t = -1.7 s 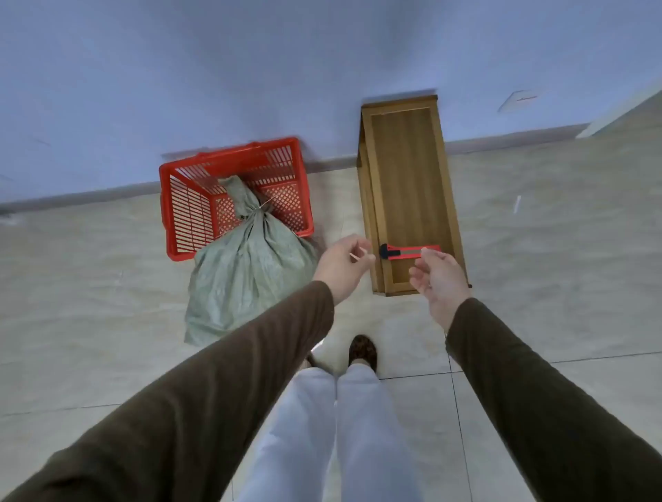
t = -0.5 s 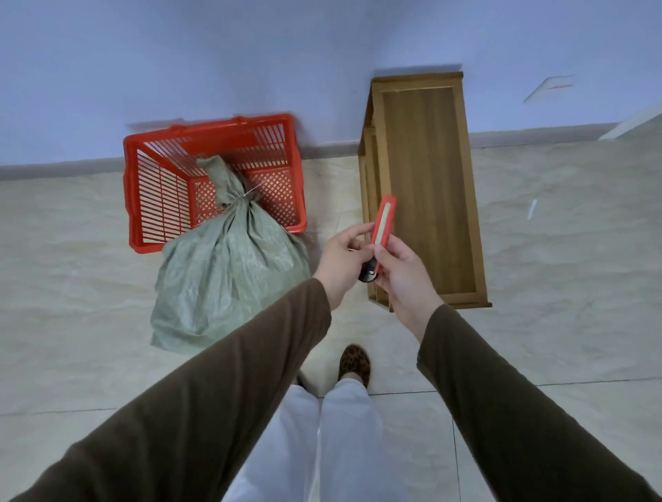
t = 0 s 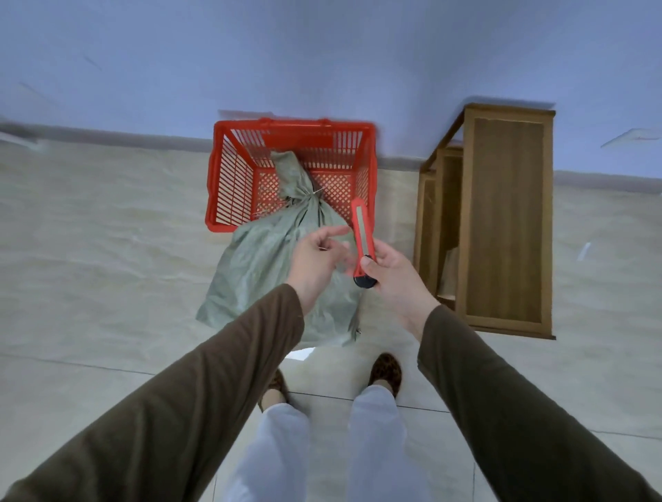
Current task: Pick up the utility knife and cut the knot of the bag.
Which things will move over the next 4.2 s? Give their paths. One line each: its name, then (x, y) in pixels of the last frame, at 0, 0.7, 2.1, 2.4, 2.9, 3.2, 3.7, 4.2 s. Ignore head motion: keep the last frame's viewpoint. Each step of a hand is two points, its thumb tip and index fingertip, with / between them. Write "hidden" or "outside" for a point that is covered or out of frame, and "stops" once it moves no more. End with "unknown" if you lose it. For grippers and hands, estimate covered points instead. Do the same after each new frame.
red utility knife: (362, 242) (326, 222) (264, 295) (220, 309) (233, 323) (240, 331) (258, 299) (272, 280)
green woven sack: (279, 261) (279, 261) (231, 282) (220, 312) (205, 327) (224, 309) (242, 307) (260, 304)
white zip tie: (308, 196) (308, 196) (234, 245) (233, 273) (268, 285) (265, 261) (264, 257) (260, 237)
left hand: (342, 248)/(346, 236) (288, 224)/(294, 223) (234, 286)/(250, 283) (214, 333)/(215, 307) (204, 368)/(184, 320) (195, 335)/(169, 292) (238, 315)/(224, 276) (255, 283)/(234, 262)
right hand: (364, 260)/(356, 241) (329, 227)/(326, 231) (251, 302)/(249, 291) (197, 327)/(203, 316) (182, 328)/(193, 309) (195, 294)/(194, 289) (234, 296)/(226, 292) (256, 266)/(255, 272)

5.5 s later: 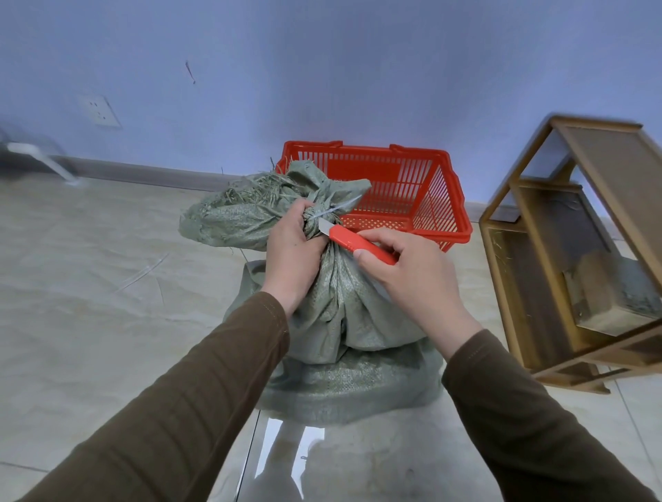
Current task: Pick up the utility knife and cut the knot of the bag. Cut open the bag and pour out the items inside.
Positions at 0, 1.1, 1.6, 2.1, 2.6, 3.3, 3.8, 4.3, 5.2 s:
red utility knife: (361, 245) (375, 259) (372, 260) (369, 260) (389, 245) (398, 264) (426, 254) (394, 253) (637, 37)
green woven sack: (331, 305) (337, 306) (338, 319) (335, 317) (332, 325) (335, 307) (338, 311) (339, 297) (353, 147)
white zip tie: (323, 213) (340, 217) (340, 221) (339, 224) hidden hidden hidden hidden hidden
left hand: (323, 237)/(325, 215) (348, 236)/(345, 225) (359, 246)/(351, 241) (344, 237)/(344, 229) (359, 249)/(349, 234) (345, 231)/(355, 193) (203, 242)/(199, 219) (325, 172)/(347, 204) (304, 144)/(315, 154)
right hand: (358, 245)/(354, 231) (362, 248)/(369, 261) (361, 248)/(356, 245) (360, 253)/(358, 251) (375, 232)/(377, 231) (363, 240)/(371, 240) (400, 225)/(409, 229) (357, 237)/(367, 235) outside/(538, 48)

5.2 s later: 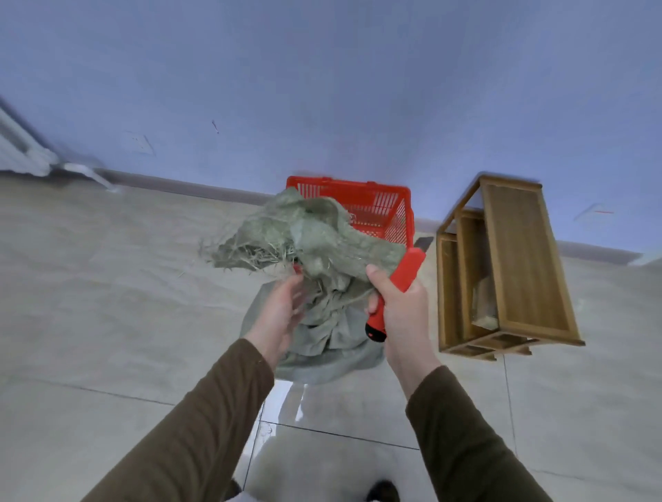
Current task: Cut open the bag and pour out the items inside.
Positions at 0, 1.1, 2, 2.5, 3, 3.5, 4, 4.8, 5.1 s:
red utility knife: (397, 287) (445, 318) (391, 338) (393, 340) (386, 327) (394, 321) (405, 302) (417, 304) (420, 301)
green woven sack: (321, 295) (342, 303) (336, 304) (337, 298) (336, 288) (339, 290) (336, 292) (337, 297) (341, 293)
left hand: (303, 276)/(308, 279) (331, 347)/(336, 319) (366, 340)/(367, 339) (362, 324)/(356, 322) (368, 326)/(357, 308) (362, 316)/(361, 325) (354, 323)/(351, 328) (342, 308)/(339, 327) (340, 306)/(336, 320)
right hand: (369, 268)/(378, 275) (413, 304)/(416, 306) (391, 346)/(384, 330) (406, 340)/(387, 327) (392, 328)/(383, 317) (393, 324)/(391, 321) (400, 299)/(396, 290) (389, 302)/(391, 306) (394, 305)/(397, 308)

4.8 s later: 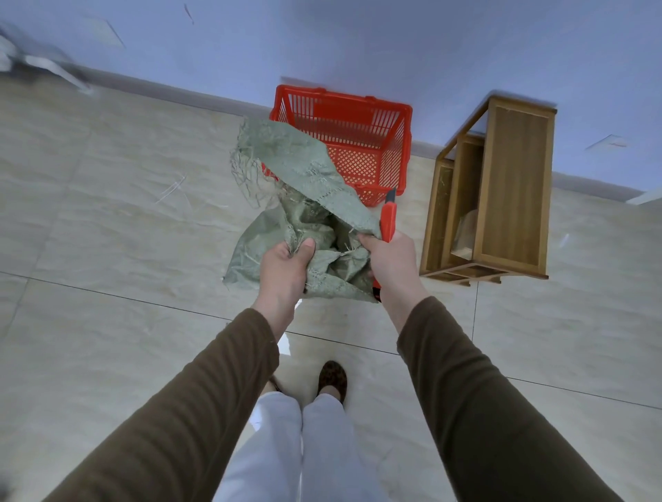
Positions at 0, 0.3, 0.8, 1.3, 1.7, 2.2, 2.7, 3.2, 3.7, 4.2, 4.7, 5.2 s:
red utility knife: (386, 238) (390, 235) (364, 278) (360, 284) (361, 266) (364, 256) (372, 260) (376, 226) (391, 228) (430, 255) (374, 221) (387, 234)
green woven sack: (310, 228) (314, 224) (312, 230) (312, 232) (311, 221) (319, 221) (319, 223) (309, 225) (316, 239) (343, 235) (338, 245) (332, 246)
left hand: (313, 239)/(312, 255) (312, 236)/(309, 249) (336, 268)/(328, 256) (340, 276)/(336, 261) (347, 269)/(360, 266) (346, 255)/(355, 251) (350, 255)/(356, 266) (327, 261)/(320, 274) (326, 258)/(314, 259) (322, 225)/(324, 209) (344, 231)/(352, 229) (340, 227)/(335, 228)
right hand: (360, 235)/(361, 239) (364, 238)/(367, 241) (368, 283)/(367, 284) (372, 290)/(365, 291) (358, 267)/(358, 268) (364, 259)/(367, 257) (367, 257)/(366, 259) (367, 224)/(370, 226) (361, 219)/(361, 236) (409, 232)/(409, 242) (332, 220)/(382, 198) (356, 218)/(367, 230)

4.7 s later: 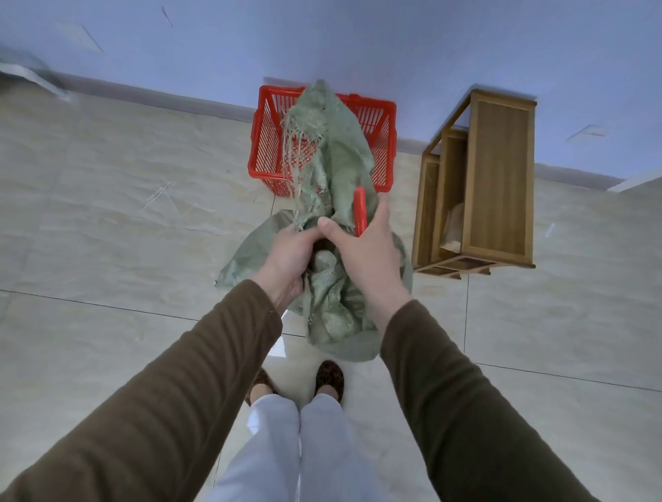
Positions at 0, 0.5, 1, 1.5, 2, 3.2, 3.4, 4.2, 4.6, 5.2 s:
red utility knife: (360, 217) (373, 230) (424, 188) (372, 214) (393, 202) (373, 211) (393, 197) (363, 229) (375, 238) (385, 254)
green woven sack: (326, 243) (319, 244) (340, 252) (329, 279) (342, 278) (349, 276) (354, 272) (355, 266) (358, 250) (353, 264)
left hand: (331, 229)/(339, 227) (327, 225)/(323, 226) (301, 231)/(310, 223) (299, 262)/(261, 236) (309, 214)/(322, 209) (335, 212)/(345, 216) (330, 209)/(342, 209) (339, 214)/(351, 214) (341, 224)/(351, 224) (350, 214)/(347, 229)
right hand: (318, 218)/(368, 194) (342, 215)/(353, 226) (390, 190)/(461, 145) (343, 215)/(348, 224) (365, 187)/(370, 193) (376, 214)/(378, 187) (398, 197)/(396, 180) (370, 232)/(362, 226) (376, 214)/(362, 212) (379, 231)/(370, 226)

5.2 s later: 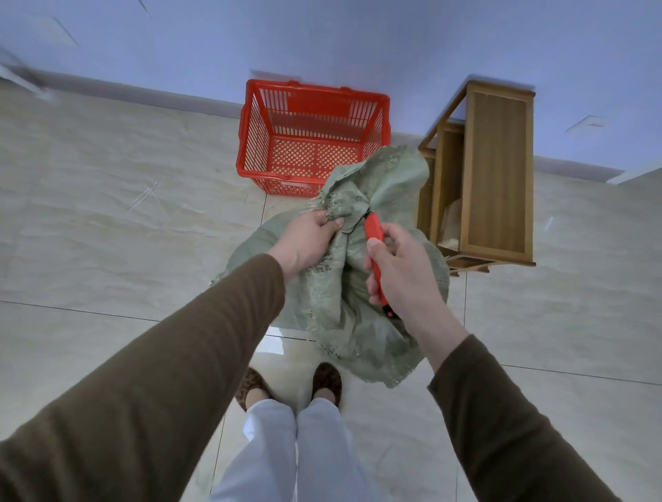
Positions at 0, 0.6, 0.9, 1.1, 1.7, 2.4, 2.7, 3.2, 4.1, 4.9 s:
red utility knife: (380, 261) (417, 218) (387, 215) (432, 189) (374, 154) (418, 220) outside hidden outside outside
green woven sack: (346, 269) (350, 257) (326, 274) (330, 270) (335, 245) (350, 139) outside outside outside outside
left hand: (343, 217)/(339, 233) (299, 225)/(314, 232) (321, 242)/(313, 238) (261, 224)/(264, 233) (326, 222)/(323, 184) outside unknown
right hand: (372, 236)/(362, 232) (389, 236)/(392, 219) (352, 224)/(362, 222) (400, 198)/(404, 197) (347, 173)/(349, 167) (368, 164)/(384, 184) outside unknown

